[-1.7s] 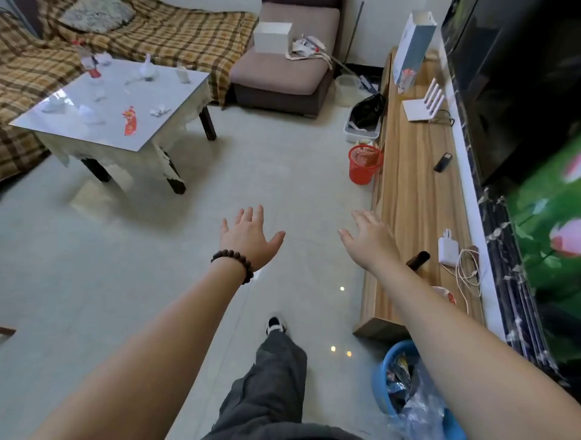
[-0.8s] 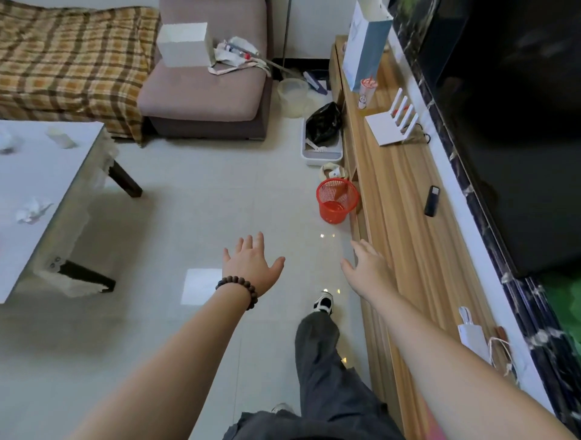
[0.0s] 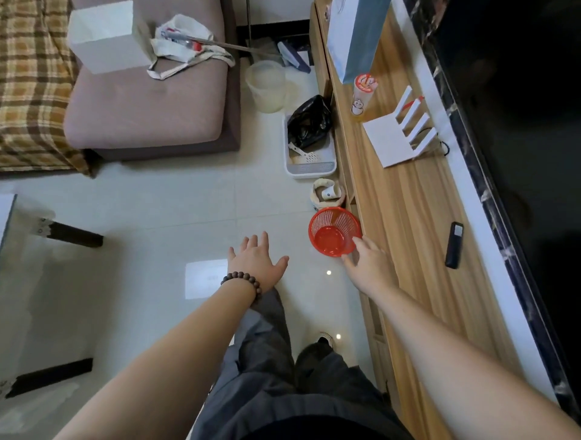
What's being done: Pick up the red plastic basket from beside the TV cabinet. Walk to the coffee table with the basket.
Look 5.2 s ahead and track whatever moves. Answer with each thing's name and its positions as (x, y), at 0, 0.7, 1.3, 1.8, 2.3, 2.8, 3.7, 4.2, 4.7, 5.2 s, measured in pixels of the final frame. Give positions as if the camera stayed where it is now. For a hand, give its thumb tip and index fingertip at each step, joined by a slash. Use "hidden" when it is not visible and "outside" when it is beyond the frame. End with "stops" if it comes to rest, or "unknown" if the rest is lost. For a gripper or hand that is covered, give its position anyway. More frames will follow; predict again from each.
red plastic basket: (334, 232) (334, 232) (334, 235) (325, 228) (308, 140) (247, 110) (35, 318) outside outside outside
left hand: (285, 253)/(263, 229) (297, 185)/(290, 168) (320, 222)/(313, 209) (310, 205)/(307, 202) (266, 109)/(262, 103) (192, 107)/(173, 88) outside outside outside outside
right hand: (344, 254)/(355, 238) (334, 207)/(349, 202) (337, 238)/(348, 235) (340, 228)/(341, 226) (342, 135)/(343, 118) (292, 92)/(284, 67) (52, 261)/(1, 266) outside outside outside

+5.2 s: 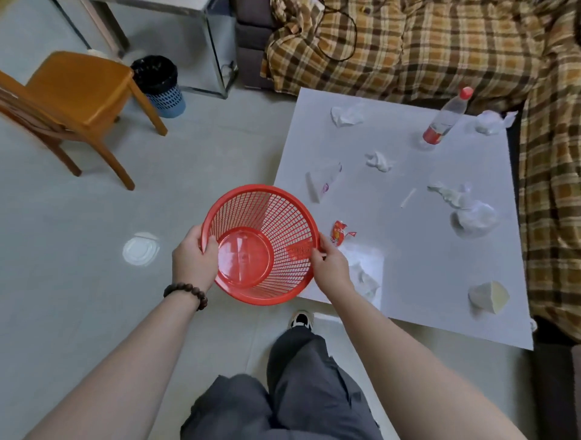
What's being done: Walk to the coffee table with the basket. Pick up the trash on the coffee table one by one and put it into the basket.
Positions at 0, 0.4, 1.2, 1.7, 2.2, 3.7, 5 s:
red plastic basket: (261, 245) (256, 217) (241, 203) (274, 184) (291, 190) (339, 221) (262, 174)
red snack wrapper: (318, 243) (324, 241) (313, 226) (271, 189) (508, 247) stops
crumpled white tissue: (364, 280) (364, 280) (364, 280) (364, 280) (364, 280) (336, 203) (466, 276)
left hand: (211, 236)/(216, 230) (216, 207)/(219, 203) (203, 192)/(205, 188) (229, 172)/(234, 168) (248, 179)/(253, 176) (300, 229)/(301, 220) (228, 174)/(228, 173)
right hand: (313, 246)/(313, 231) (315, 240)/(331, 229) (337, 218)/(331, 220) (294, 181)/(293, 181) (335, 207)/(340, 193) (353, 206)/(347, 201) (321, 186)/(322, 168)

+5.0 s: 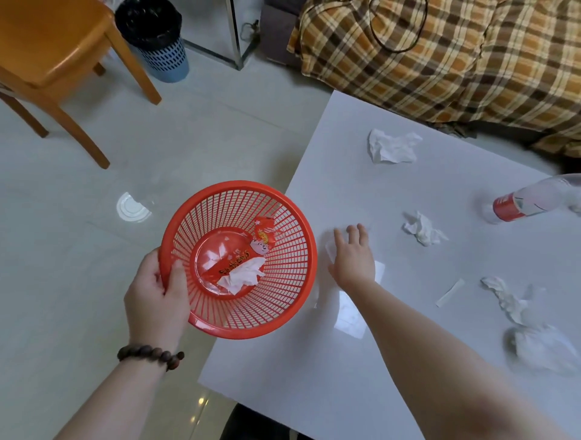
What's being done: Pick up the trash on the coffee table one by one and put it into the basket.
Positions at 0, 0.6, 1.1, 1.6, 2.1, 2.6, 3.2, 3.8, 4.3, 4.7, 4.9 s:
red plastic basket: (238, 259) (295, 291) (463, 408) (523, 432) outside outside outside outside outside outside outside
clear zip bag with purple print: (334, 249) (374, 283) (349, 318) (437, 392) outside stops
paper cup: outside outside outside outside outside outside (451, 379) (418, 358) stops
left hand: (178, 260)/(180, 253) (232, 282)/(237, 270) (357, 348)/(374, 325) (435, 401)/(450, 390) outside outside outside outside outside outside outside
right hand: (333, 255)/(339, 228) (359, 282)/(380, 254) (347, 332)/(365, 289) (485, 431)/(508, 359) outside outside outside outside outside outside outside

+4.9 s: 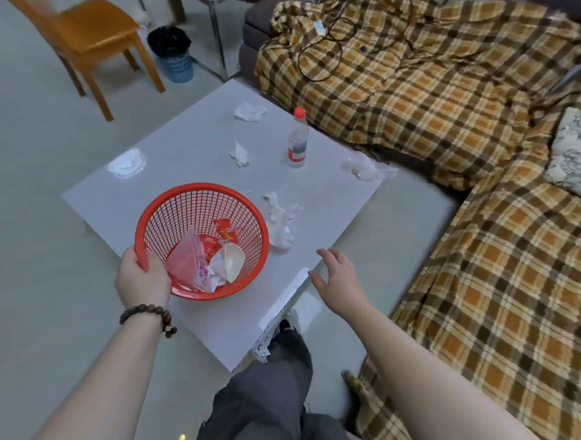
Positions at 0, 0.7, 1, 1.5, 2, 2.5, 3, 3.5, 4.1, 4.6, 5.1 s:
red plastic basket: (202, 241) (200, 217) (198, 226) (206, 211) (224, 195) (197, 225) (199, 224) (224, 188) (293, 174) (306, 177) (303, 164)
crumpled translucent plastic bag: (281, 234) (281, 234) (275, 250) (244, 183) (223, 209) (177, 236) stops
twisted white tissue: (274, 206) (274, 206) (274, 206) (274, 206) (274, 206) (274, 206) (260, 206) (230, 225) (298, 220) stops
knotted clear plastic bag: (367, 168) (367, 168) (367, 168) (367, 168) (367, 168) (367, 168) (367, 168) (367, 168) (367, 168) (359, 177) (314, 161)
left hand: (147, 254)/(150, 253) (159, 230)/(160, 226) (159, 240)/(157, 236) (171, 230)/(163, 223) (184, 216)/(181, 210) (162, 242)/(155, 241) (165, 242)/(159, 238) (183, 203)/(181, 199) (270, 186)/(265, 185) (293, 188)/(285, 189) (288, 180)/(280, 179)
right hand: (312, 269)/(319, 249) (273, 239)/(271, 216) (279, 239)/(277, 239) (260, 165)/(248, 160) (248, 185)/(217, 169) (283, 220)/(266, 207) (262, 195)/(257, 195) (237, 198)/(224, 184) (359, 162)/(352, 148) (370, 165)/(357, 167) (333, 123)/(327, 124)

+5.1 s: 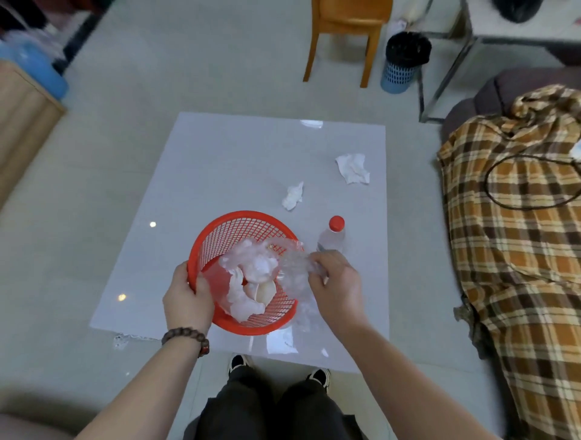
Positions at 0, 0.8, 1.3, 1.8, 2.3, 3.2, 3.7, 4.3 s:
red plastic basket: (246, 272) (144, 219) (143, 200) (144, 199) (186, 170) (194, 177) (193, 174) (209, 203)
knotted clear plastic bag: (298, 277) (302, 255) stops
thin white paper strip: (241, 219) (241, 219) (244, 219) (239, 213) (220, 208) (174, 196) hidden hidden
small crumpled white tissue: (293, 196) (293, 196) (293, 196) (293, 196) (293, 196) (277, 197) (177, 178) (182, 198)
left hand: (196, 273)/(199, 262) (93, 218)/(98, 213) (99, 201)/(101, 196) (100, 202)/(101, 196) (140, 169)/(144, 163) (155, 172)/(158, 167) (147, 163)/(152, 157) (166, 186)/(172, 182)
right hand: (320, 274)/(309, 268) (240, 245)/(244, 234) (247, 225)/(250, 213) (242, 213)/(240, 211) (174, 166)/(176, 150) (276, 196)/(275, 190) (170, 182)/(169, 155) (322, 225)/(338, 205)

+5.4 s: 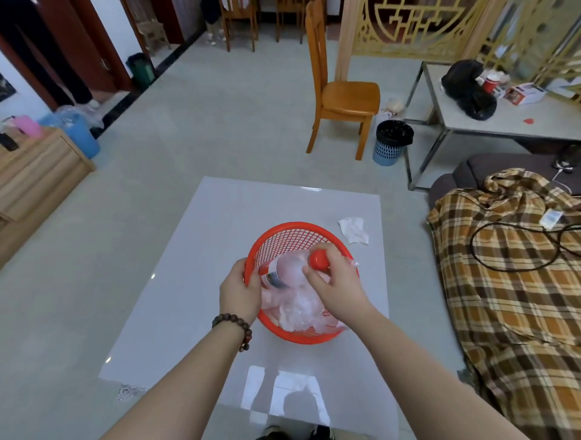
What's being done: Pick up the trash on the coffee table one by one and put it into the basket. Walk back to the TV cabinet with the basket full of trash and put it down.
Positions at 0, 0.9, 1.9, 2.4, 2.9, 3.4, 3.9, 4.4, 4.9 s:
red plastic basket: (301, 282) (380, 292) (338, 238) (329, 236) (327, 236) (338, 200) (340, 179) (359, 122) (347, 91)
plastic water bottle with red cap: (290, 269) (302, 273) stops
wide crumpled white tissue: (354, 230) (354, 230) (354, 230) (354, 230) (350, 214) (349, 205) (279, 239) stops
left hand: (251, 269)/(258, 264) (344, 302)/(338, 294) (327, 261)/(320, 260) (324, 253)/(320, 254) (328, 255)/(321, 258) (331, 226)/(324, 220) (322, 199)/(319, 196) (342, 134)/(345, 127) (340, 102)/(339, 97)
right hand: (307, 267)/(308, 253) (483, 288)/(477, 260) (394, 222)/(383, 213) (358, 226)/(343, 218) (350, 206)/(344, 207) (349, 201)/(333, 202) (346, 145)/(336, 140) (360, 99)/(356, 107) (343, 69)/(340, 80)

